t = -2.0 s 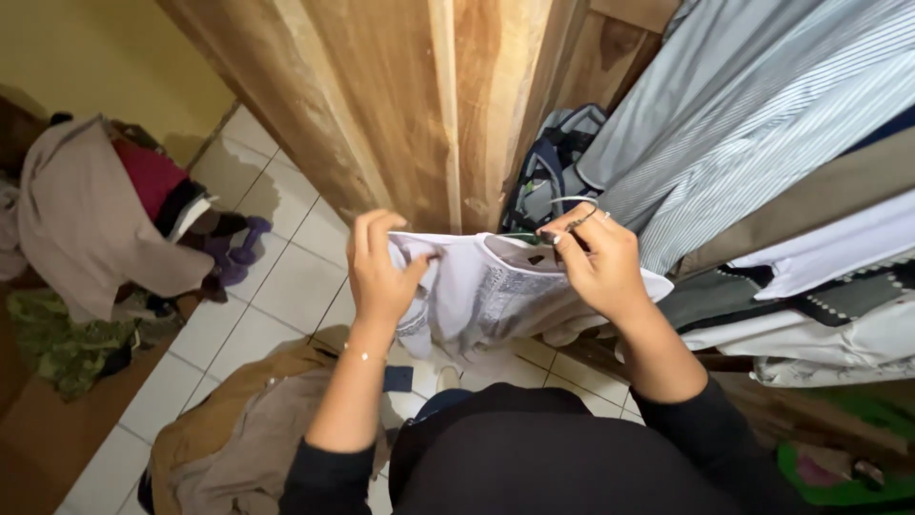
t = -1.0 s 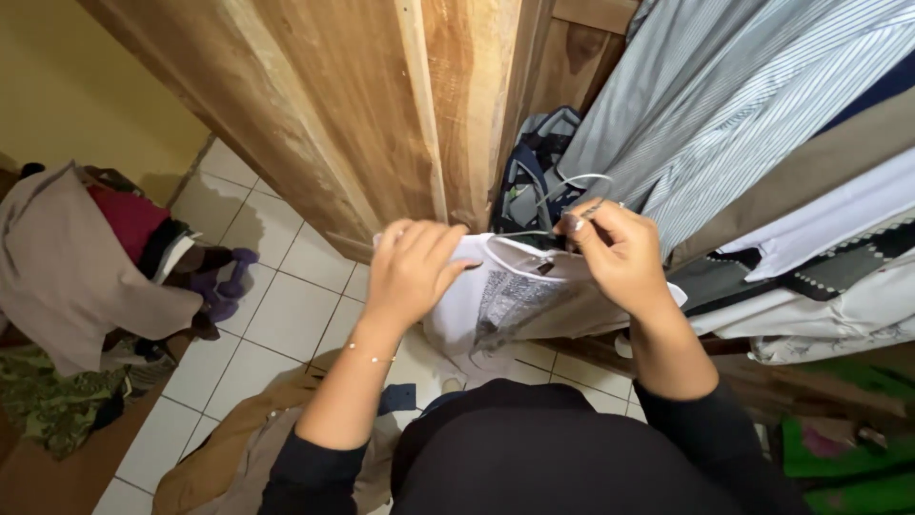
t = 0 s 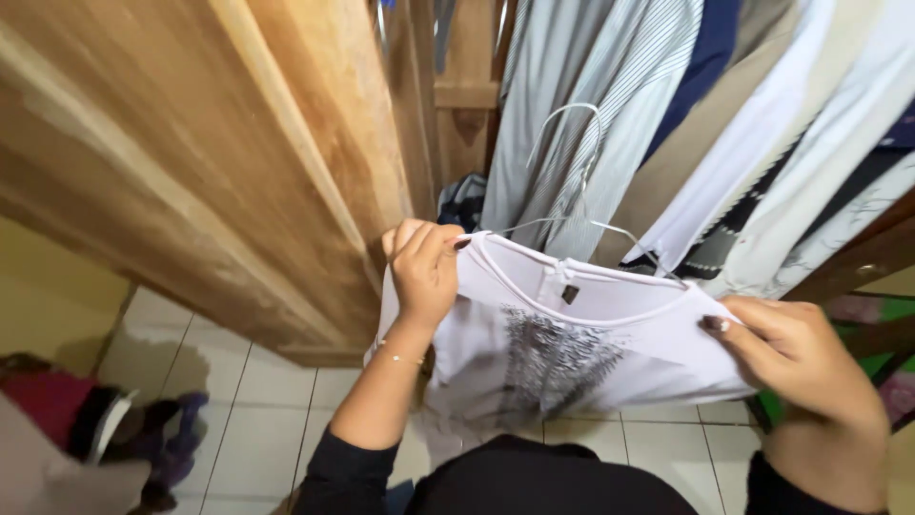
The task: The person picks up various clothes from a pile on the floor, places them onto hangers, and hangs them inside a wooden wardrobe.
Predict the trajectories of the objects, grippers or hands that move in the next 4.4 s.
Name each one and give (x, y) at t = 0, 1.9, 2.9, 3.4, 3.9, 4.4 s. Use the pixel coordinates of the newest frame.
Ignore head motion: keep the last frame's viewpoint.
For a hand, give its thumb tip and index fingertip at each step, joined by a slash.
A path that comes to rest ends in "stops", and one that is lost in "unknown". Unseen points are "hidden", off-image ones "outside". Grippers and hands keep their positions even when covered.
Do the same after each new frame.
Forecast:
white embroidered dress: (565, 351) (583, 174) (586, 183) (566, 218) (560, 217) (568, 205)
left hand: (455, 232)/(460, 234) (527, 298)/(516, 292) (523, 275)/(526, 265) (460, 409)/(480, 407) (477, 371)/(482, 358) (497, 324)/(490, 295)

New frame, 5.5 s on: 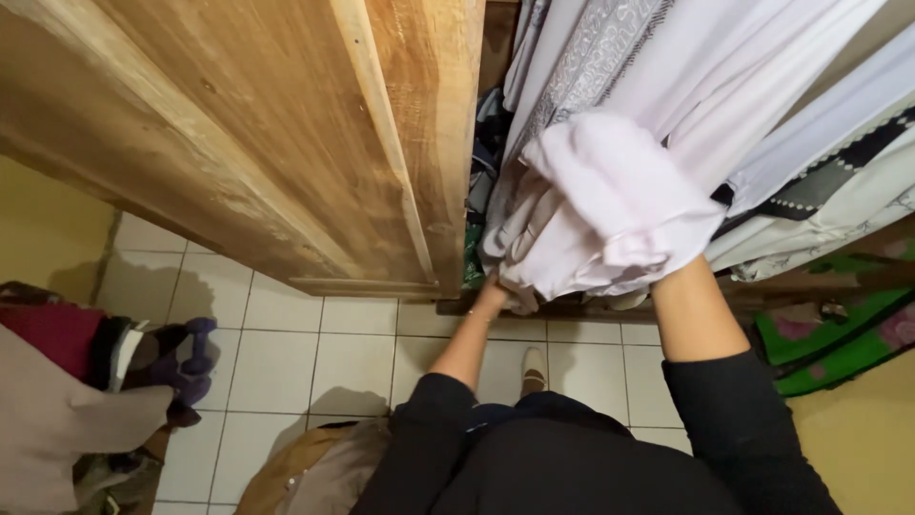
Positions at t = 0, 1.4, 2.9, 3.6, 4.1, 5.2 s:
white embroidered dress: (615, 157) (626, 149) (734, 82) (791, 15) outside (748, 71)
left hand: (519, 263)/(516, 249) (504, 321)/(467, 271) (764, 75)/outside outside outside outside
right hand: (622, 159)/(599, 148) (631, 155)/(622, 138) outside outside outside outside

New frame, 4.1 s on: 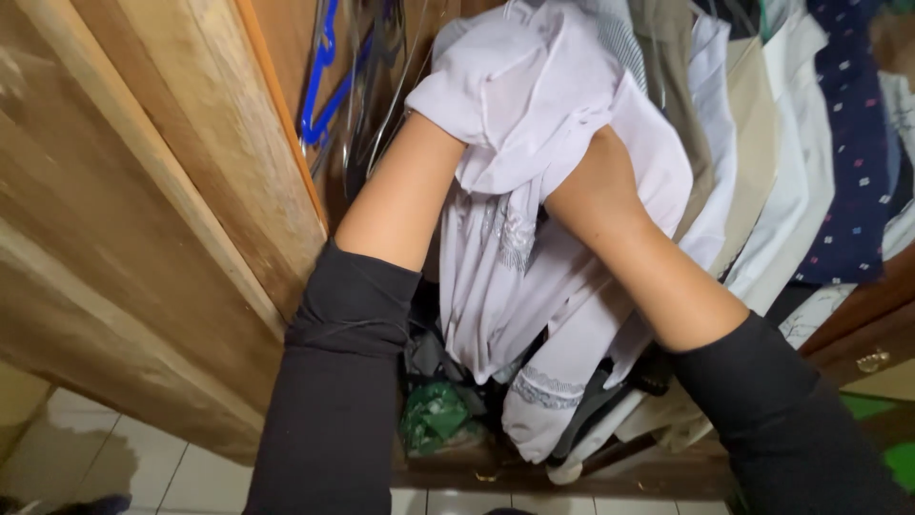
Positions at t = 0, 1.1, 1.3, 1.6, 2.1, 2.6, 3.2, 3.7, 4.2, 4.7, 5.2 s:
white embroidered dress: (536, 215) (540, 263) (525, 263) (538, 243) (530, 218) (531, 212) (530, 206) (532, 204) (507, 189) (535, 191) (544, 207)
silver wire hanger: hidden hidden hidden hidden hidden hidden hidden outside outside (576, 20) (594, 36)
left hand: (540, 80)/(528, 48) (555, 106)/(545, 98) (558, 95)/(549, 90) (515, 77)/(500, 71) (497, 173)/(467, 147) (476, 172)/(457, 151) (484, 177)/(463, 152) (476, 180)/(452, 154) (495, 193)/(438, 155) (549, 199)/(501, 138) (540, 155)/(537, 118)
right hand: (541, 151)/(533, 135) (532, 155)/(537, 141) (535, 156)/(543, 152) (548, 106)/(555, 104) (468, 68)/(517, 42) (503, 39)/(529, 60) (482, 32)/(490, 6) (543, 68)/(524, 66) (510, 69)/(509, 7) (572, 34)/(578, 9) (590, 44)/(609, 43)

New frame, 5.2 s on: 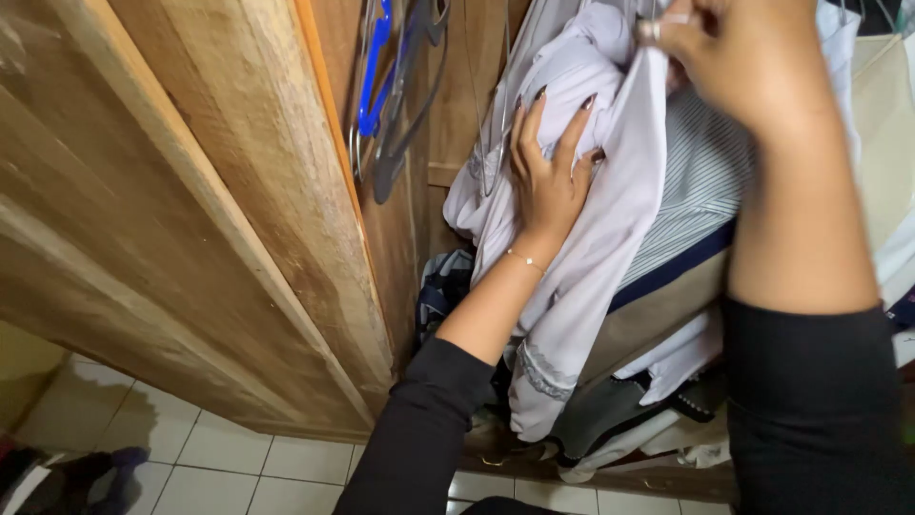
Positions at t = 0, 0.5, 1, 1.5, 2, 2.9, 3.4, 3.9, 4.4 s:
white embroidered dress: (586, 207) (580, 209) (575, 191) (523, 315) stops
left hand: (587, 150)/(587, 110) (593, 137)/(558, 100) (562, 196)/(531, 154) (447, 429)/(452, 415) outside outside outside outside outside
right hand: (649, 33)/(670, 33) (646, 2)/(673, 11) (643, 188)/(655, 132) (449, 478)/(459, 447) outside outside outside outside outside

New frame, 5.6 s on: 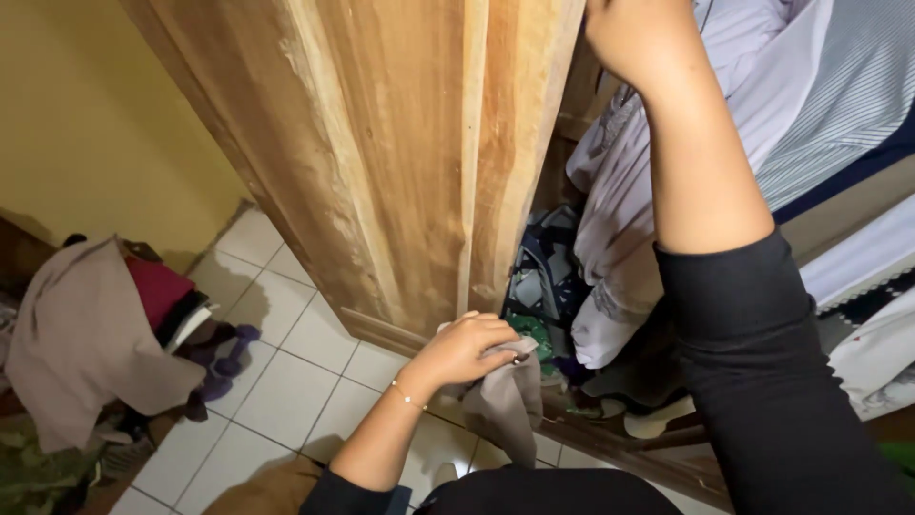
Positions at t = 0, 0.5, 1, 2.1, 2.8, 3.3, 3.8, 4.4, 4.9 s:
taupe collared shirt: (508, 393) (478, 395) (491, 381) (622, 391) (682, 434) (678, 419) (634, 392) (712, 444) (784, 479)
blue plastic hanger: hidden hidden hidden (796, 368) (870, 407) (791, 369) (787, 371) (746, 378) (786, 484)
left hand: (514, 357)/(514, 345) (499, 358)/(501, 347) (501, 349)/(502, 338) (656, 367)/(662, 358) (751, 418)/(763, 409) (743, 383)/(756, 376) (739, 390)/(752, 381) (734, 413)/(741, 395) (757, 505)/(744, 469)

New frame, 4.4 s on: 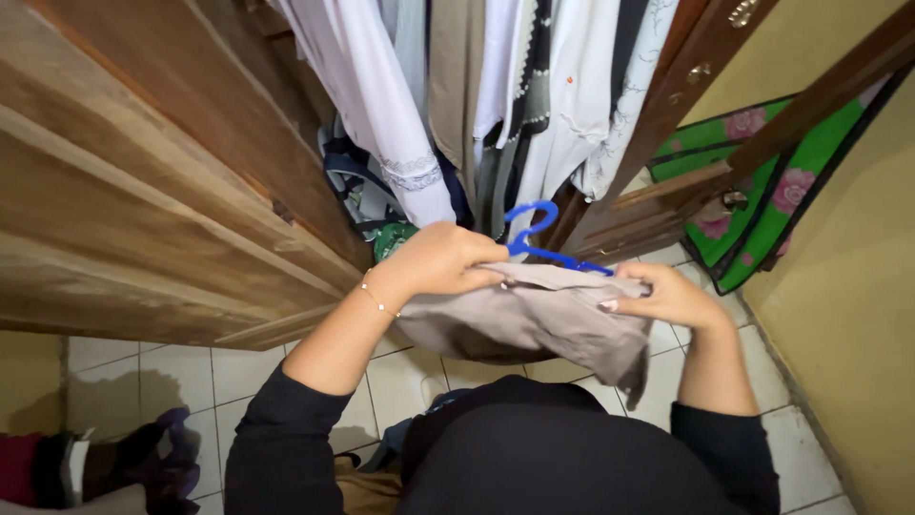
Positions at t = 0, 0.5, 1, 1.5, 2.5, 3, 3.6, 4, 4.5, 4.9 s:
taupe collared shirt: (536, 315) (585, 318) (543, 324) (522, 302) (562, 306) (560, 292) (550, 269) (572, 283) (625, 290) (683, 255)
blue plastic hanger: (523, 248) (562, 323) (540, 263) (607, 254) (609, 262) (534, 210) (528, 204) (577, 220) (644, 172) (743, 95)
left hand: (499, 284)/(502, 266) (521, 355)/(509, 330) (516, 314)/(511, 295) (452, 255)/(440, 209) (512, 263)/(512, 246) (464, 223)/(464, 216) (489, 216)/(488, 208) (521, 232)/(522, 222) (587, 166)/(585, 132) outside
right hand: (610, 305)/(609, 291) (611, 262)/(609, 254) (612, 278)/(584, 230) (630, 228)/(615, 241) (628, 245)/(601, 242) (682, 290)/(649, 264) (672, 270)/(668, 260) (676, 294)/(671, 260) (747, 295)/(740, 291) (832, 283)/(815, 268)

